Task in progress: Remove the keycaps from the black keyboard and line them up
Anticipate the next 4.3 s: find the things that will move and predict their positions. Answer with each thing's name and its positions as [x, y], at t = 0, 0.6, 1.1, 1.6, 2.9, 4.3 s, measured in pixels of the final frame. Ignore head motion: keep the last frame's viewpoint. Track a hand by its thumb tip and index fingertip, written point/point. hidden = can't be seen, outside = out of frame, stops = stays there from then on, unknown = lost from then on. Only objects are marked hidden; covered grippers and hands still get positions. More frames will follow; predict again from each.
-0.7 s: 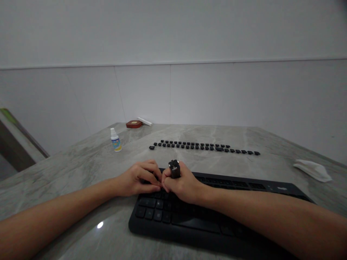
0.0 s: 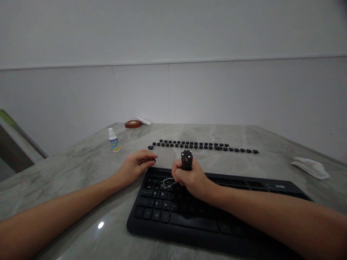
small black keycap: [153, 160] [149, 158] [153, 155] [158, 148] stops
left hand: [154, 162]/[158, 159] [148, 160]/[151, 161] [153, 155]/[153, 156] [156, 150]/[158, 141] [151, 149]/[159, 148] [147, 150]/[157, 144]

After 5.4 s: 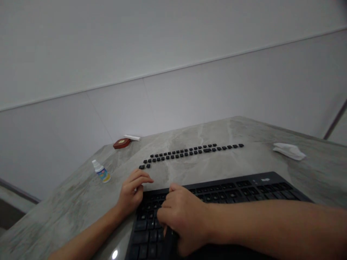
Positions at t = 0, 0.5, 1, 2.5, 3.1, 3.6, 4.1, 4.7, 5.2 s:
black keycap puller with wire loop: [170, 243] [170, 254] [179, 243] [178, 232] [181, 245] [179, 247] [177, 248] [171, 199] [170, 195]
left hand: [140, 183]/[153, 183] [144, 187]/[153, 189] [148, 208]/[156, 208] [147, 220]/[148, 222] [147, 224]/[146, 226] [148, 223]/[144, 225] [150, 216]/[146, 218] [153, 208]/[151, 210] [152, 222]/[157, 222]
right hand: [167, 248]/[166, 227] [168, 247]/[165, 225] [172, 244]/[170, 233] [166, 224]/[155, 224] [167, 233]/[156, 228] [169, 230]/[159, 227] [167, 229]/[152, 231] [164, 215]/[157, 220] [161, 214]/[156, 217]

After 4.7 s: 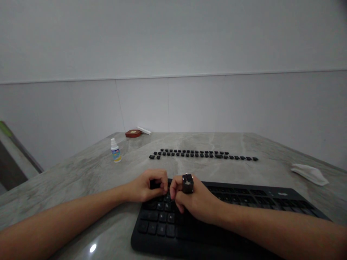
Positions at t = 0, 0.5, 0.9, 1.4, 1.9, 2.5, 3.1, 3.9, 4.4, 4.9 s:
black keycap puller with wire loop: [188, 185] [190, 180] [189, 179] [185, 179] [191, 178] [172, 180] [177, 181] [180, 179] [182, 180] [191, 179]
left hand: [167, 192]/[164, 193] [166, 202]/[170, 203] [169, 201]/[169, 202] [169, 200]/[170, 201] [170, 204]/[170, 202] [172, 203]/[170, 206] [172, 202]/[165, 203] [171, 203]/[166, 203] [172, 203]/[166, 205] [170, 191]/[172, 187]
right hand: [178, 198]/[172, 200] [178, 195]/[174, 196] [178, 194]/[175, 197] [173, 195]/[173, 199] [177, 169]/[173, 197] [161, 197]/[173, 208] [166, 195]/[175, 199] [169, 194]/[178, 200] [172, 193]/[183, 200] [174, 183]/[189, 194]

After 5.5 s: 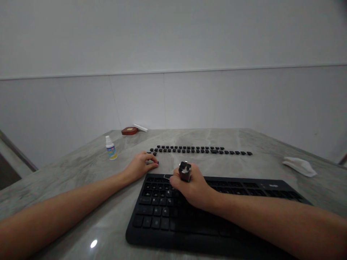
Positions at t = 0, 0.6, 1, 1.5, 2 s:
small black keycap: [157, 162] [161, 155] stops
left hand: [157, 165]/[157, 164] [158, 156]/[161, 157] [151, 157]/[163, 144] [148, 156]/[159, 140] [149, 159]/[163, 144]

